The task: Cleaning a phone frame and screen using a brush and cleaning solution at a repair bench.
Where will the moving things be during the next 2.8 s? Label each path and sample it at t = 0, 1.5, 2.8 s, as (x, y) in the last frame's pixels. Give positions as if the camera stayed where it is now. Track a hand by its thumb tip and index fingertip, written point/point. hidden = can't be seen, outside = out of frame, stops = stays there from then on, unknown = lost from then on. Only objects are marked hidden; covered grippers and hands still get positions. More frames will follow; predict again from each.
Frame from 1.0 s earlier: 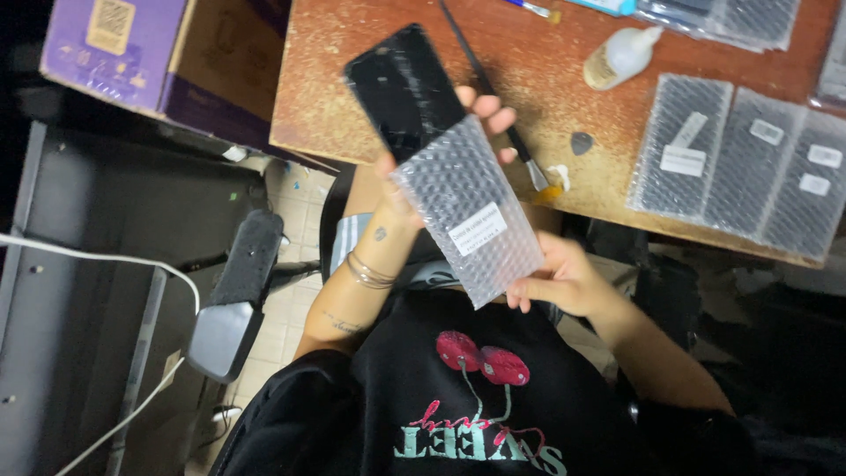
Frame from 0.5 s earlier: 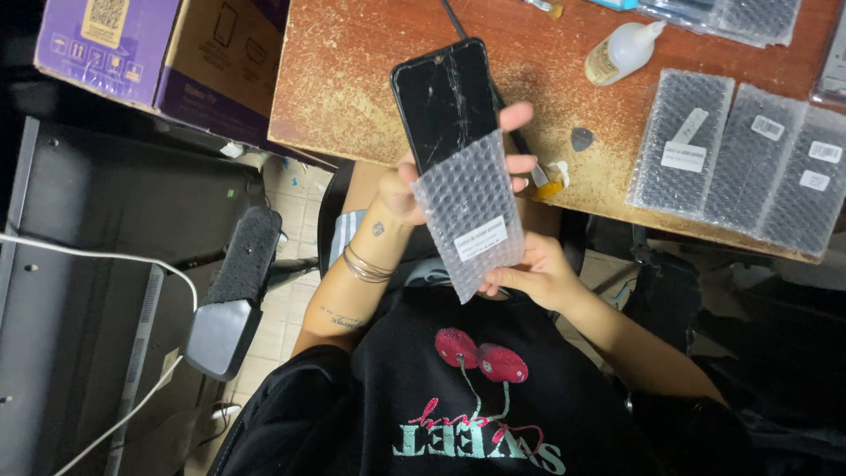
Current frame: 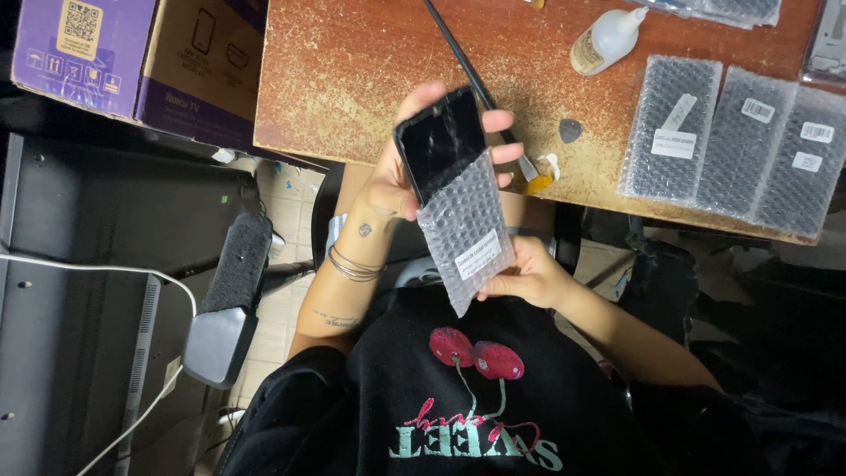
cracked black phone screen: (452, 172) (486, 203) hidden
bubble wrap sleeve with white label: (467, 233) (488, 215) (591, 166)
left hand: (418, 221)/(436, 80) (507, 276)/(545, 196) (587, 177)/(598, 160)
right hand: (483, 289)/(479, 274) (502, 272)/(516, 218) (664, 163)/(743, 140)

